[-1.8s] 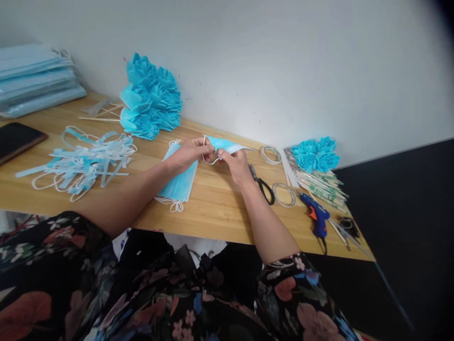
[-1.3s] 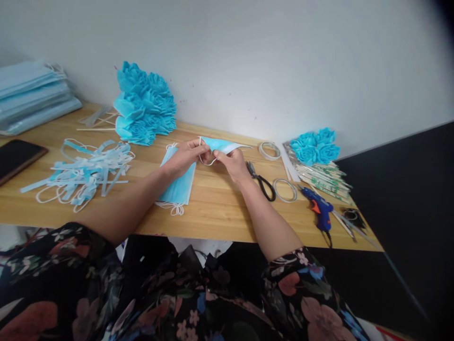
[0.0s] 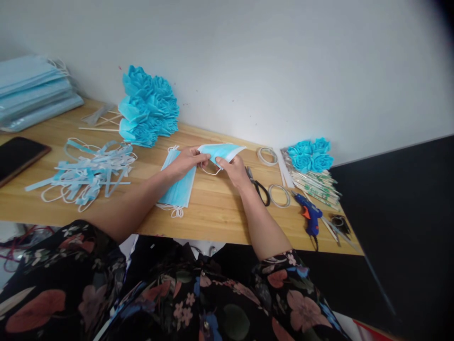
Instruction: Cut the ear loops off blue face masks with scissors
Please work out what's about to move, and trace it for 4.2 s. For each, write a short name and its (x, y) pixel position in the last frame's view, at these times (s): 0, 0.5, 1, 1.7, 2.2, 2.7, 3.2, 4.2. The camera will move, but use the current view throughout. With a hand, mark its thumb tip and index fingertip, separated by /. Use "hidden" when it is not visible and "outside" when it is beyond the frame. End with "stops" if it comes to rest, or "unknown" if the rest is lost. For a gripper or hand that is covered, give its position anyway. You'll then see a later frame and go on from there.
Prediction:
small bunch of blue face masks: (220, 152) (219, 153) (219, 153) (219, 153) (220, 151) (219, 154) (219, 154) (206, 147)

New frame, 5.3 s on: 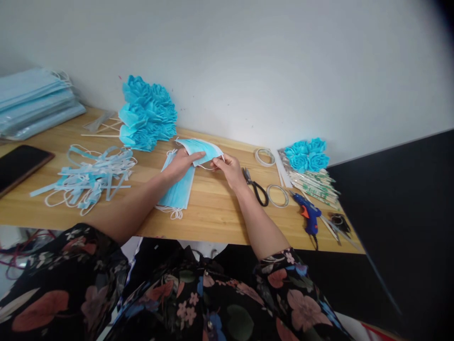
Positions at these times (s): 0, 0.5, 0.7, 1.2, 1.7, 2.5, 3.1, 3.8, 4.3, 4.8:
small bunch of blue face masks: (201, 150) (201, 151) (202, 150) (202, 151) (202, 152) (203, 151) (203, 153) (202, 153) (207, 157) (211, 164)
right hand: (212, 158)/(213, 163) (213, 158)/(214, 163) (212, 158)/(213, 161) (214, 157)/(213, 161) (215, 156)/(213, 160) (210, 160)/(211, 164) (214, 155)/(213, 165) (209, 162)/(211, 170) (236, 143)/(213, 154) (230, 148)/(226, 151)

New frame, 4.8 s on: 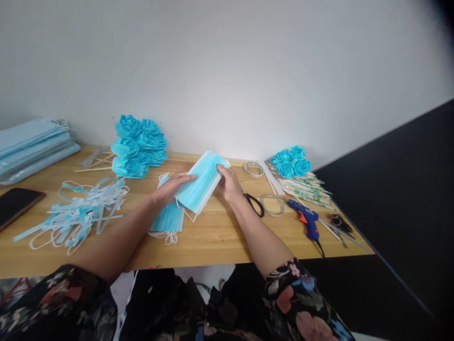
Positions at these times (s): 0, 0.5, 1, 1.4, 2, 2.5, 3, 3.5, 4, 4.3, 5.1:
small bunch of blue face masks: (201, 182) (199, 187) (192, 195) (192, 193) (188, 199) stops
right hand: (217, 165)/(215, 167) (215, 165)/(214, 170) (211, 166)/(209, 167) (207, 170)/(206, 173) (202, 174)/(205, 179) (205, 172)/(205, 178) (201, 175)/(203, 179) stops

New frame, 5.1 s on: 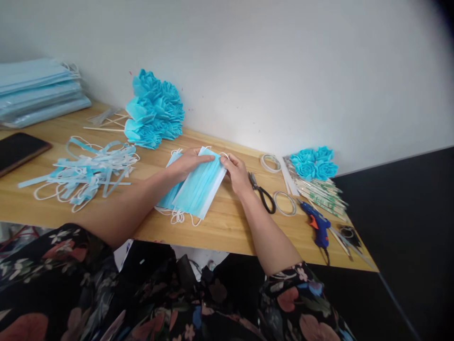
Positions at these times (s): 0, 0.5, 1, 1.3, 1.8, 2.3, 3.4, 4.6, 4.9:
small bunch of blue face masks: (201, 183) (201, 183) (200, 183) (201, 183) (201, 183) (203, 184) (204, 183) (214, 157) (216, 156)
left hand: (215, 158)/(212, 159) (214, 157)/(212, 159) (214, 157)/(211, 160) (215, 158)/(213, 160) (216, 158)/(213, 161) (213, 155)/(208, 159) (218, 153)/(212, 162) (206, 141)/(206, 146) (209, 146)/(205, 150)
right hand: (220, 158)/(221, 162) (220, 159)/(223, 164) (222, 156)/(223, 164) (220, 158)/(223, 165) (220, 159)/(223, 165) (222, 156)/(223, 163) (224, 156)/(226, 163) (230, 153)/(227, 159) (231, 152)/(228, 160)

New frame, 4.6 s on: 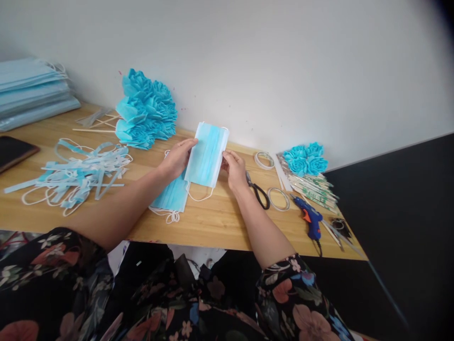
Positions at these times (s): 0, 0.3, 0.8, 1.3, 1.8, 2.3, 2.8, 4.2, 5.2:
small bunch of blue face masks: (207, 155) (209, 154) (213, 149) (214, 149) (213, 150) (207, 156) (200, 149) (215, 155) (202, 150)
left hand: (199, 140)/(199, 145) (202, 145)/(199, 149) (202, 142)/(201, 146) (204, 148)/(200, 148) (203, 143)/(196, 151) (211, 152)/(208, 153) (205, 145)/(202, 145) (216, 165)/(213, 162) (201, 140)/(209, 144)
right hand: (223, 151)/(221, 157) (223, 150)/(221, 158) (225, 149)/(224, 157) (226, 149)/(226, 158) (226, 149)/(225, 158) (217, 152)/(219, 162) (213, 154)/(213, 160) (224, 148)/(223, 152) (230, 157)/(228, 140)

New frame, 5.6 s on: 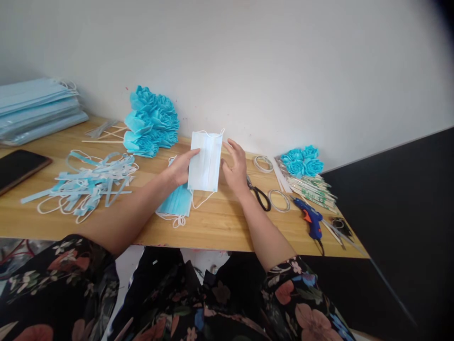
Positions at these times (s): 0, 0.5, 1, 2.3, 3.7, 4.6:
small bunch of blue face masks: (205, 161) (219, 149) (207, 164) (206, 158) (217, 167) (213, 170)
left hand: (202, 148)/(207, 154) (190, 136)/(206, 147) (206, 151)/(208, 153) (210, 156)/(209, 155) (217, 167)/(215, 170) (215, 166)/(213, 167)
right hand: (225, 160)/(220, 144) (226, 153)/(223, 161) (223, 155)/(217, 166) (218, 158)/(222, 169) (222, 156)/(222, 164) (222, 156)/(224, 171)

